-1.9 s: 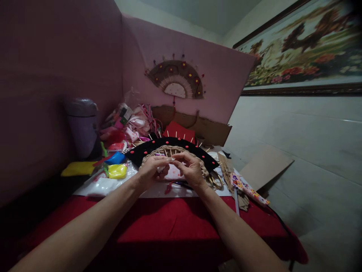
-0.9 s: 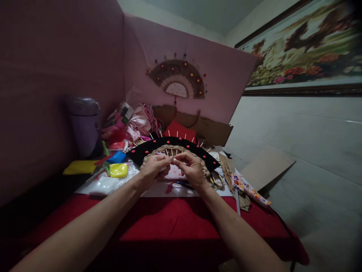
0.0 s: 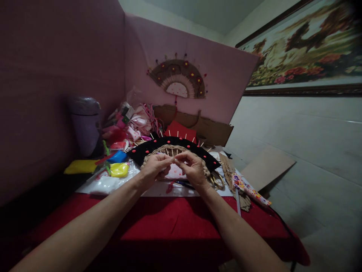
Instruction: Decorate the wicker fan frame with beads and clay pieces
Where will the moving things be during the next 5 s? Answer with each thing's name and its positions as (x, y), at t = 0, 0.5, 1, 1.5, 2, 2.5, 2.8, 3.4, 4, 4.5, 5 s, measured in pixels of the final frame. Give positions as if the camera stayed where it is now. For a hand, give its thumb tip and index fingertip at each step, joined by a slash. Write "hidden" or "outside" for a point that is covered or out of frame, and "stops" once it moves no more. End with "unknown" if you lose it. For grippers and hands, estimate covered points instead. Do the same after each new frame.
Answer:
tiny white clay ball: (174, 159) (173, 159) (173, 159) (174, 159) (173, 159) (174, 159) (173, 159) (174, 158) (176, 156) (204, 144) (231, 147)
right hand: (174, 160)/(174, 159) (174, 161)/(174, 160) (174, 160)/(174, 161) (174, 161)/(174, 159) (174, 160)/(175, 158) (174, 161)/(174, 161) (174, 161)/(174, 162) (174, 161)/(174, 162) (178, 156)/(178, 157) (204, 143)/(205, 144) (230, 147)/(232, 148)

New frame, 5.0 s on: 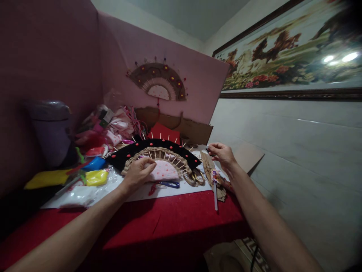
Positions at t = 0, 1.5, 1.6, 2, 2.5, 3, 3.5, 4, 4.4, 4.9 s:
tiny white clay ball: (208, 147) (197, 157) (196, 157) (190, 156) (185, 160) stops
left hand: (156, 164)/(156, 166) (192, 173)/(192, 176) (192, 172)/(191, 176) (185, 165)/(186, 163) (184, 163)/(184, 164) (183, 163)/(182, 166) (183, 162)/(184, 161) (183, 163)/(184, 166) (183, 162)/(182, 164) (183, 162)/(185, 162)
right hand: (207, 146)/(208, 148) (197, 158)/(196, 156) unknown

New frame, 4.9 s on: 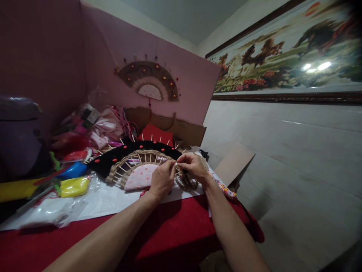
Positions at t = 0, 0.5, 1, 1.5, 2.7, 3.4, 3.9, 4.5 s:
tiny white clay ball: (176, 163) (176, 164) (177, 163) (177, 163) (182, 157) (189, 152) (191, 152) (188, 154)
right hand: (176, 164)/(178, 163) (176, 166)/(177, 164) (178, 161)/(178, 162) (176, 163)/(177, 165) (181, 155)/(182, 159) (188, 150)/(189, 152) (192, 148)/(191, 154) (187, 151)/(192, 153)

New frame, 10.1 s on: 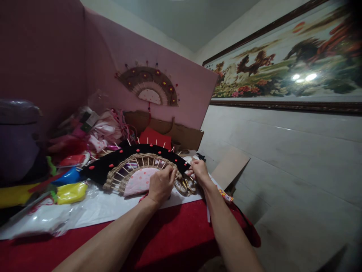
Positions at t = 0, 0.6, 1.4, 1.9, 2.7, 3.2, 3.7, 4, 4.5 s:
left hand: (174, 170)/(172, 175) (178, 171)/(175, 176) (178, 171)/(175, 176) (178, 171)/(175, 177) (178, 171)/(175, 177) (178, 168)/(180, 169) (177, 169)/(184, 160) stops

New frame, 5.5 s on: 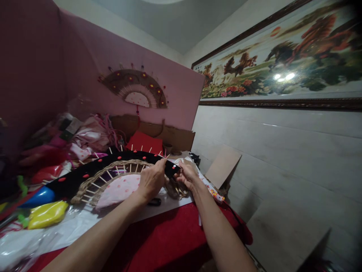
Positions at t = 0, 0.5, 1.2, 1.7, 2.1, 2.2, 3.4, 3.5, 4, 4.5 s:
small white clay lump: hidden hidden hidden hidden (160, 173) (160, 174) (154, 172) (160, 165) (164, 166) hidden
left hand: (163, 169)/(166, 164) (156, 168)/(160, 166) (166, 163)/(164, 173) (167, 163)/(164, 172) (164, 169)/(165, 166) (164, 166)/(165, 166) (160, 167)/(161, 165) (162, 165)/(162, 166) (166, 164)/(163, 169) (168, 165)/(163, 172)
right hand: (178, 159)/(176, 166) (176, 165)/(176, 169) (164, 170)/(164, 169) (164, 170)/(165, 170) (164, 170)/(161, 173) (164, 171)/(160, 174) (172, 162)/(171, 165) (171, 162)/(170, 166) (167, 165)/(166, 170) (165, 169)/(167, 169)

